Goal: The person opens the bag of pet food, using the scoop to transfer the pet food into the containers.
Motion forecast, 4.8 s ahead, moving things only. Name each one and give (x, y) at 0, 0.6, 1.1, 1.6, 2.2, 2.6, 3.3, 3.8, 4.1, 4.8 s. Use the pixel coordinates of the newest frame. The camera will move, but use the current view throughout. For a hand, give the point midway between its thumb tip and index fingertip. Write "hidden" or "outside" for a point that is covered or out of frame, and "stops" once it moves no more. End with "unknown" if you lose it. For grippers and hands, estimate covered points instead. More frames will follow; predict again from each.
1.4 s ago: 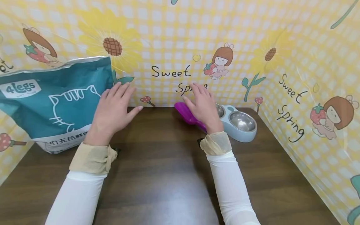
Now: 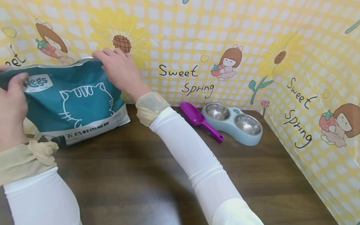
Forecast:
teal pet food bag: (74, 103) (87, 103) (111, 106) (115, 108) (115, 109) (116, 111) (119, 109) (117, 104) stops
left hand: (9, 67) (32, 65) (76, 75) (85, 77) (92, 78) (100, 84) (98, 81) (123, 66) stops
right hand: (93, 62) (110, 64) (135, 64) (128, 69) (123, 76) (132, 80) (135, 77) (132, 70) stops

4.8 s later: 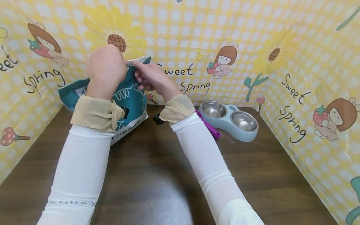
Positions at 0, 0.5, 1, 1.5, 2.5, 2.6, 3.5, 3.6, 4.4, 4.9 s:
teal pet food bag: (114, 104) (114, 103) (114, 103) (112, 103) (111, 105) (110, 105) (111, 105) (111, 105) (109, 105) (99, 104)
left hand: (119, 64) (113, 65) (103, 53) (108, 56) (104, 76) (100, 75) (75, 58) (79, 59) (82, 74) (50, 60)
right hand: (129, 70) (137, 74) (141, 76) (137, 76) (117, 86) (118, 85) (129, 87) (129, 87) (124, 81) (113, 81)

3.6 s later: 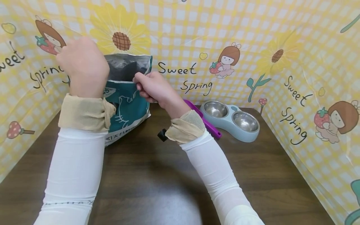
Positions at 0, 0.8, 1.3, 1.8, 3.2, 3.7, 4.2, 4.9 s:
teal pet food bag: (115, 102) (112, 102) (103, 101) (82, 100) (110, 120) (106, 116) (104, 113) (122, 112)
left hand: (85, 56) (87, 71) (57, 57) (51, 72) (120, 101) (95, 98) (79, 97) (111, 98)
right hand: (133, 85) (128, 79) (117, 79) (107, 90) (136, 128) (134, 119) (138, 109) (151, 107)

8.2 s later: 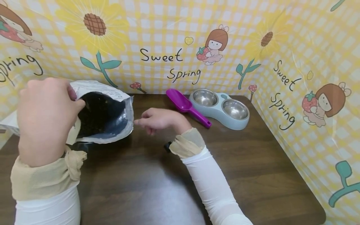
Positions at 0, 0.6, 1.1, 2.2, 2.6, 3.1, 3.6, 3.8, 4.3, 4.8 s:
purple plastic scoop: (187, 106) (186, 106) (186, 107) (184, 109) (182, 103) (178, 100) (175, 103) (167, 109) (146, 123) (133, 124)
right hand: (135, 124) (193, 112) (193, 123) (187, 116) (187, 111) (188, 108) (191, 113) (187, 117) (171, 128) (153, 127)

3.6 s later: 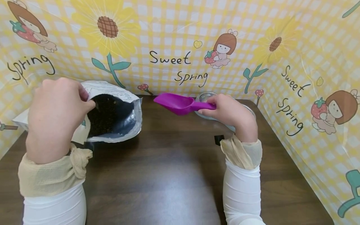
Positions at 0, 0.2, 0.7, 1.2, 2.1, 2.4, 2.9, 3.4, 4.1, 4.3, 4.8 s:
purple plastic scoop: (183, 105) (176, 111) (156, 124) (143, 124) (122, 124) (120, 125) (118, 126) (118, 126) (120, 126) stops
right hand: (199, 115) (195, 120) (179, 129) (162, 128) (133, 125) (131, 126) (130, 126) (127, 129) (128, 129) (128, 128) (135, 131)

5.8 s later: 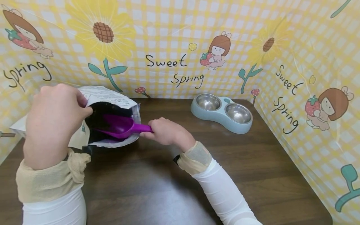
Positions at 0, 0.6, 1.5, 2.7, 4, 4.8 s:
purple plastic scoop: (124, 127) (126, 124) (130, 124) (162, 119) (189, 105) (220, 96)
right hand: (142, 135) (144, 132) (153, 130) (182, 124) (204, 114) (226, 108)

